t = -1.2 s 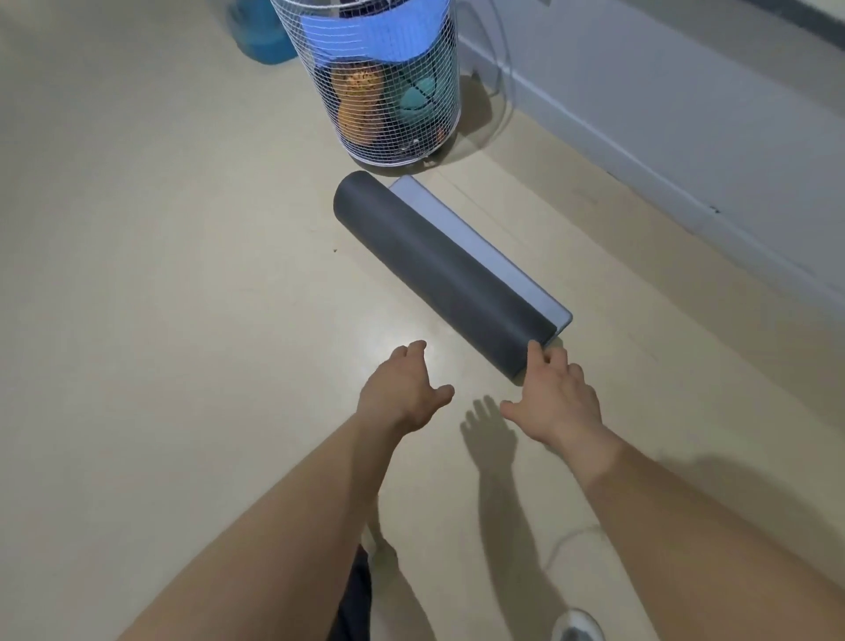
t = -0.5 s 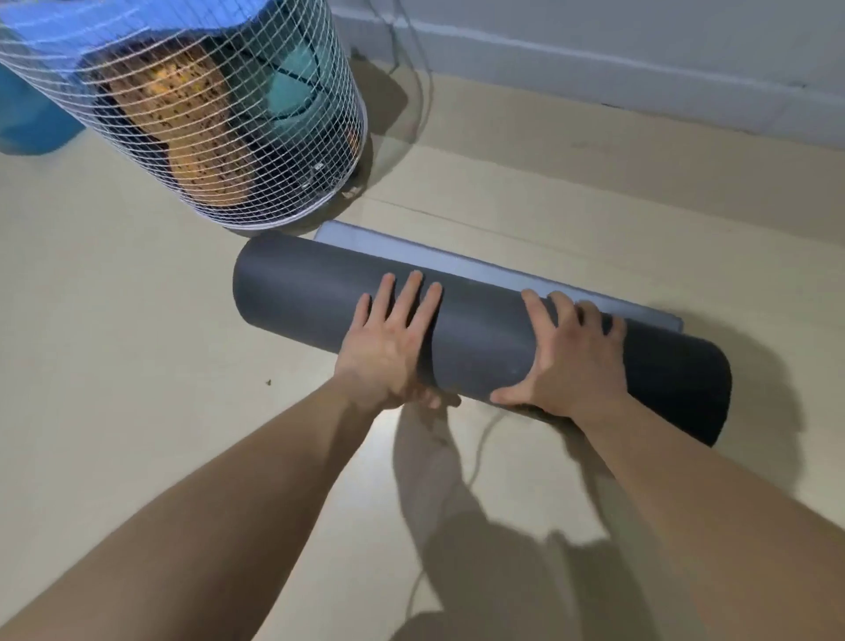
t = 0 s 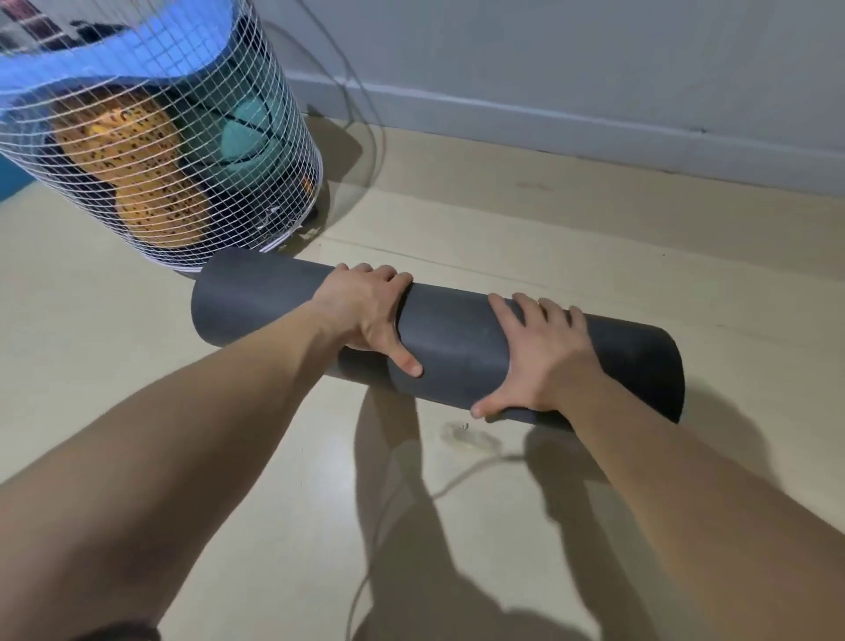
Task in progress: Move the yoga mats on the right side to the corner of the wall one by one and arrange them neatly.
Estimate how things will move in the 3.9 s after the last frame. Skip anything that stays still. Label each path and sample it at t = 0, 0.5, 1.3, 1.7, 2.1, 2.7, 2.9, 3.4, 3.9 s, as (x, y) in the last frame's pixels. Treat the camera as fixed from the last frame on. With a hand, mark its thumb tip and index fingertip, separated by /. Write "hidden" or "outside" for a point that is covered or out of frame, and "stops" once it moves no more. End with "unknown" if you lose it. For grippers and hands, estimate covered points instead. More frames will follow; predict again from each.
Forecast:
rolled dark gray yoga mat with light blue lining: (442, 341) (459, 364) (489, 378) (487, 386) (494, 397) hidden hidden hidden outside
left hand: (426, 374)/(405, 295) (468, 371)/(413, 332) (468, 387)/(424, 383) (468, 386)/(438, 413) (486, 391)/(455, 409) unknown
right hand: (467, 409)/(493, 295) (542, 396)/(508, 292) (481, 388)/(571, 350) (491, 383)/(560, 360) (486, 382)/(562, 361) unknown

